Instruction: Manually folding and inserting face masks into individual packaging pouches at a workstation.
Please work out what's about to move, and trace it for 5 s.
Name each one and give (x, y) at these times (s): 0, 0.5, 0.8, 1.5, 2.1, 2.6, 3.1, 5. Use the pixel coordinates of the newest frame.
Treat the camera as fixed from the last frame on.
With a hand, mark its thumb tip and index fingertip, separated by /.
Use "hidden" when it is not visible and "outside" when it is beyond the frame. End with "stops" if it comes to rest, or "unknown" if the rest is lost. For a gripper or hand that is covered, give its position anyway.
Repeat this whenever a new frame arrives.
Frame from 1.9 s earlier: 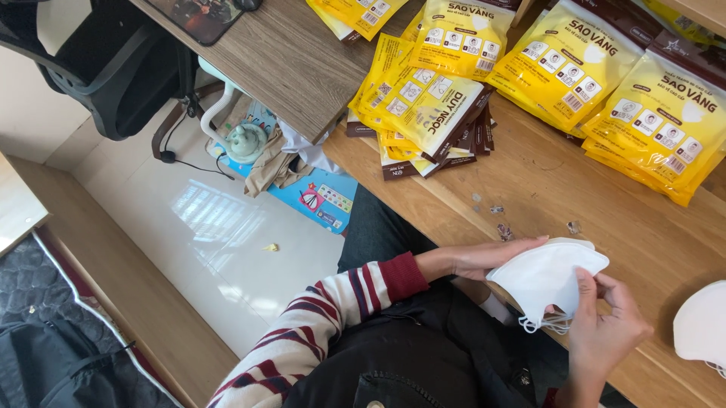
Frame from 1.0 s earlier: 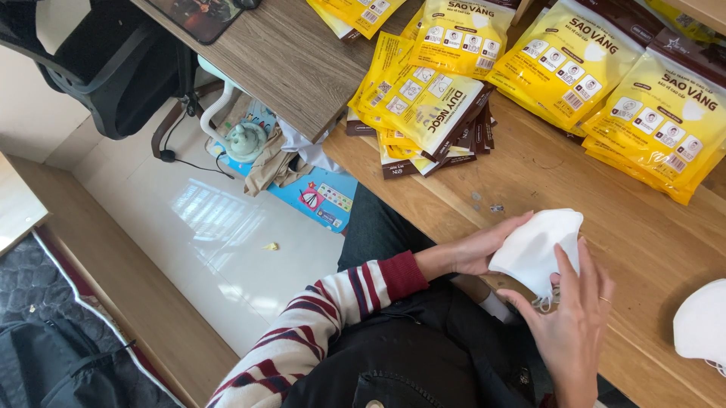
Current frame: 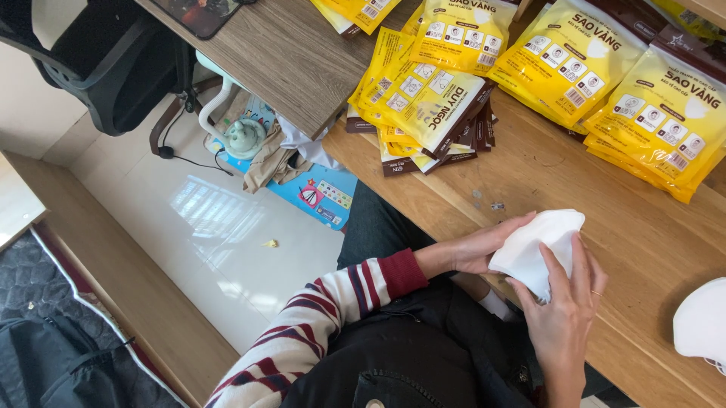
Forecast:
right hand: (513, 275)/(541, 247) (513, 277)/(547, 249) (516, 277)/(544, 249) (512, 275)/(547, 246) (509, 274)/(546, 247) (531, 279)/(573, 252) (670, 305)/(723, 306) unknown

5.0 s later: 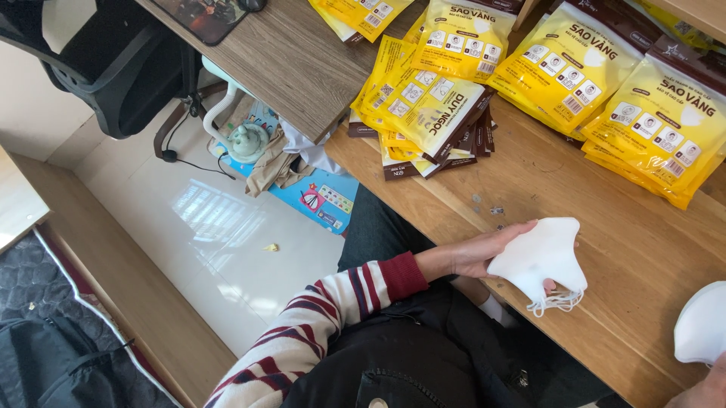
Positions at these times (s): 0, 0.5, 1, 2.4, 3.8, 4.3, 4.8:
stack of white face masks: (541, 258) (542, 258) (541, 260) (532, 282) (534, 272) (532, 271) (535, 258)
white face mask: hidden hidden (624, 325) (532, 285) (534, 273) hidden hidden
left hand: (538, 223)/(553, 238) (536, 222)/(551, 233) (536, 225)/(547, 243) (543, 245)/(558, 272) (541, 241)/(556, 266) (541, 240)/(557, 264) (538, 233)/(553, 257)

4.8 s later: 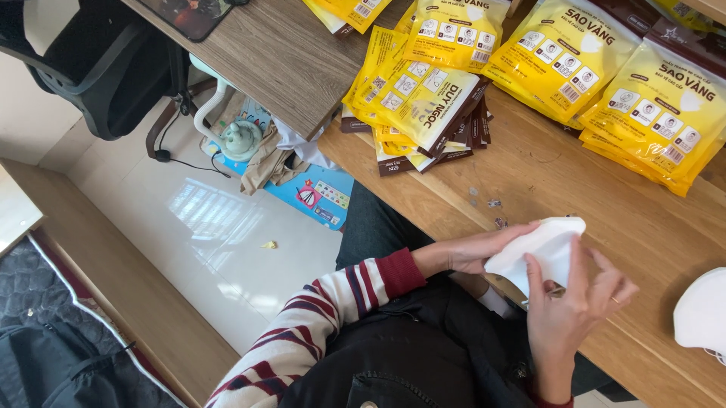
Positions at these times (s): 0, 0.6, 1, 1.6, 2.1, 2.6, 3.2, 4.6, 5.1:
left hand: (538, 226)/(553, 250) (526, 211)/(551, 229) (526, 214)/(550, 235) (537, 230)/(551, 244) (534, 224)/(547, 241) (528, 218)/(544, 229) stops
right hand: (528, 252)/(572, 237) (500, 268)/(555, 239) (503, 270)/(548, 239) (541, 268)/(578, 246) (563, 273)/(587, 257) (582, 284)/(598, 265) (660, 303)/outside (708, 341)/(713, 314) unknown

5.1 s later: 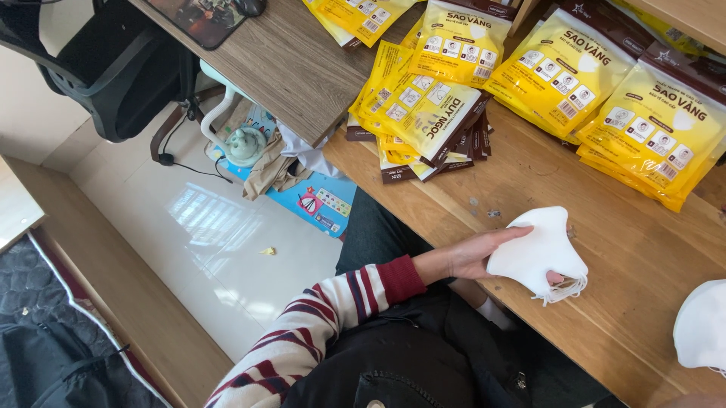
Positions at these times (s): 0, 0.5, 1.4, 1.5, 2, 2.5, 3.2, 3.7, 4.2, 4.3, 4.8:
stack of white face masks: (539, 252) (538, 256) (543, 265) (543, 265) (540, 271) (534, 271) (530, 258) (529, 258) (530, 258) (528, 258) (535, 260)
left hand: (532, 230)/(542, 240) (536, 232)/(542, 244) (540, 246)/(556, 271) (540, 246)/(557, 269) (540, 260)/(551, 278) (535, 254)/(545, 267) (532, 240)/(549, 250) (527, 223)/(545, 250) stops

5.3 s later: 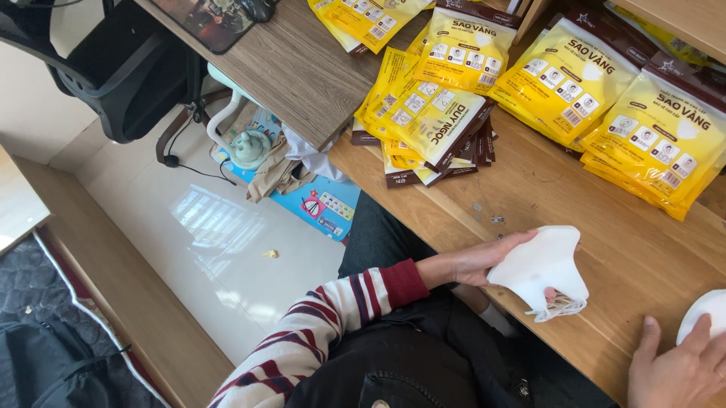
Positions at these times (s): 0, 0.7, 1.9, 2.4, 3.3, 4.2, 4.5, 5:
stack of white face masks: (540, 267) (539, 268) (511, 269) (541, 263) (530, 257) (541, 264) (533, 258) (529, 257)
white face mask: (706, 315) (706, 317) outside outside (576, 310) (542, 265) hidden hidden
left hand: (535, 232)/(551, 256) (533, 233)/(552, 253) (520, 237)/(533, 263) (536, 229)/(565, 246) (531, 227)/(542, 256) (535, 236)/(543, 257) (532, 229)/(543, 249) (530, 235)/(549, 250)
right hand: (650, 317)/(710, 316) (705, 336)/(710, 328) (674, 363)/outside (696, 368)/outside (609, 304)/(620, 310) (540, 263)/(599, 248) (501, 278)/(556, 256) (496, 275)/(541, 256)

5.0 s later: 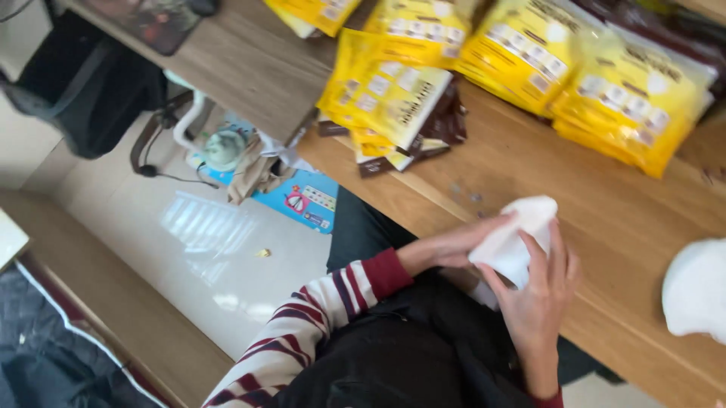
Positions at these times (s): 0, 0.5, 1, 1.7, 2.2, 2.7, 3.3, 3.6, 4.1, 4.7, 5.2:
stack of white face masks: (514, 238) (512, 242) (525, 247) (526, 249) (525, 248) (522, 259) (520, 242) (521, 256) (519, 255) (517, 245) (513, 241)
white face mask: hidden hidden (697, 286) (713, 280) (710, 283) outside (531, 265) (523, 260) (521, 255) hidden hidden
left hand: (514, 215)/(534, 228) (517, 230)/(531, 235) (519, 230)/(529, 236) (521, 232)/(534, 238) (522, 231)/(534, 238) (511, 241)/(524, 245) (524, 227)/(531, 243) (530, 221)/(541, 247) (524, 222)/(534, 242) (518, 217)/(536, 237) (507, 235)/(516, 240)
right hand: (482, 260)/(524, 236) (485, 267)/(516, 240) (650, 290)/(698, 289) (699, 312)/(707, 302) (705, 334)/(707, 307) outside (556, 255)/(558, 262) (546, 248)/(550, 256) (547, 243)/(576, 235) (486, 277)/(529, 244) (481, 271)/(524, 239)

